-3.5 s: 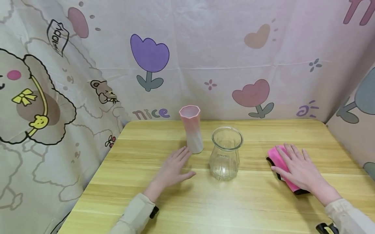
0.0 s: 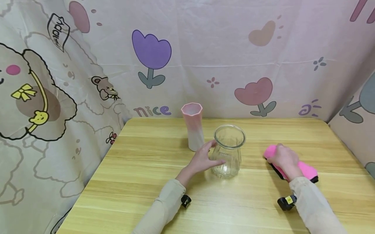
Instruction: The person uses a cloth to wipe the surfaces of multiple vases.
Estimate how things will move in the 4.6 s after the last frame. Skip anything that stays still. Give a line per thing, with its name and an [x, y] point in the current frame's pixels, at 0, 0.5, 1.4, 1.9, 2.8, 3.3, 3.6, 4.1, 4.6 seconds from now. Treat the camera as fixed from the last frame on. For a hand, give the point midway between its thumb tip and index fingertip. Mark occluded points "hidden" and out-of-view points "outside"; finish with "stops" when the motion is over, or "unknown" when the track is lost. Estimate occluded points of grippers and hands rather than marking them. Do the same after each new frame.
pink cloth with black trim: [289, 166] [286, 166] [261, 160] [251, 159] [249, 160] [249, 160] [252, 157] [249, 157] [249, 161]
right hand: [271, 157] [267, 155] [248, 147] [241, 146] [239, 144] [241, 148] [246, 145] [243, 145] [240, 149]

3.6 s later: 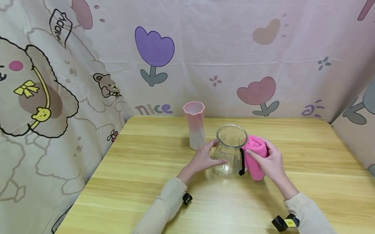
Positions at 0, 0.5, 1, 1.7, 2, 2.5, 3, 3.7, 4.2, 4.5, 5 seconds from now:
pink cloth with black trim: [255, 157] [252, 157] [252, 161] [258, 170] [260, 175] [264, 175] [254, 163] [255, 158] [254, 167] [258, 172] [264, 179]
right hand: [248, 145] [246, 145] [243, 148] [242, 158] [241, 165] [241, 165] [243, 150] [246, 145] [242, 155] [241, 161] [241, 169]

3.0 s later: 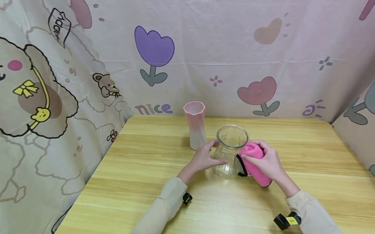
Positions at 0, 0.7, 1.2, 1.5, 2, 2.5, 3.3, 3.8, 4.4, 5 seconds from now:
pink cloth with black trim: [255, 164] [255, 159] [255, 168] [259, 173] [265, 179] [260, 171] [263, 158] [264, 160] [263, 160] [262, 162]
right hand: [243, 151] [247, 146] [242, 156] [241, 162] [241, 170] [242, 159] [258, 144] [260, 146] [257, 145] [255, 147]

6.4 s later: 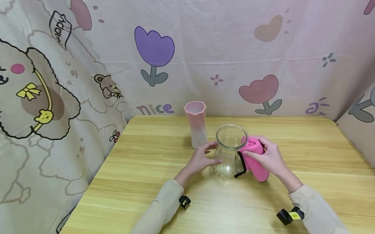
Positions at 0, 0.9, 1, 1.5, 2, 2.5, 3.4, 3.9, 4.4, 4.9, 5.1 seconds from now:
pink cloth with black trim: [254, 159] [265, 175] [265, 175] [255, 162] [261, 154] [254, 159] [263, 175] [259, 168] [257, 158] [264, 156] [264, 157]
right hand: [244, 147] [241, 165] [241, 164] [244, 148] [253, 140] [244, 146] [242, 164] [242, 156] [249, 144] [259, 141] [259, 142]

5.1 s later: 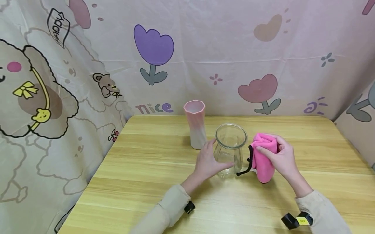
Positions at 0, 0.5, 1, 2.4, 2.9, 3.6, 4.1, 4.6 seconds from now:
pink cloth with black trim: [264, 157] [263, 156] [265, 157] [254, 153] [251, 161] [260, 175] [254, 166] [254, 155]
left hand: [222, 151] [225, 154] [222, 153] [214, 152] stops
right hand: [258, 141] [257, 141] [260, 142] [246, 142] [239, 149] [238, 164] [239, 153] [246, 140]

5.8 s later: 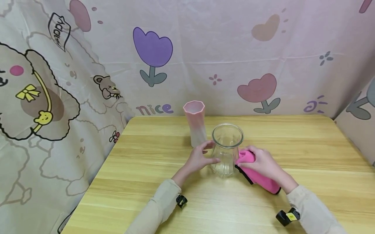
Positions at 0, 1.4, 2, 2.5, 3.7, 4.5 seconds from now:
pink cloth with black trim: [257, 171] [250, 158] [261, 154] [261, 156] [260, 159] [252, 149]
left hand: [214, 152] [214, 152] [216, 152] [223, 151] [219, 148] [213, 152]
right hand: [238, 159] [241, 144] [257, 140] [257, 141] [255, 144] [243, 139]

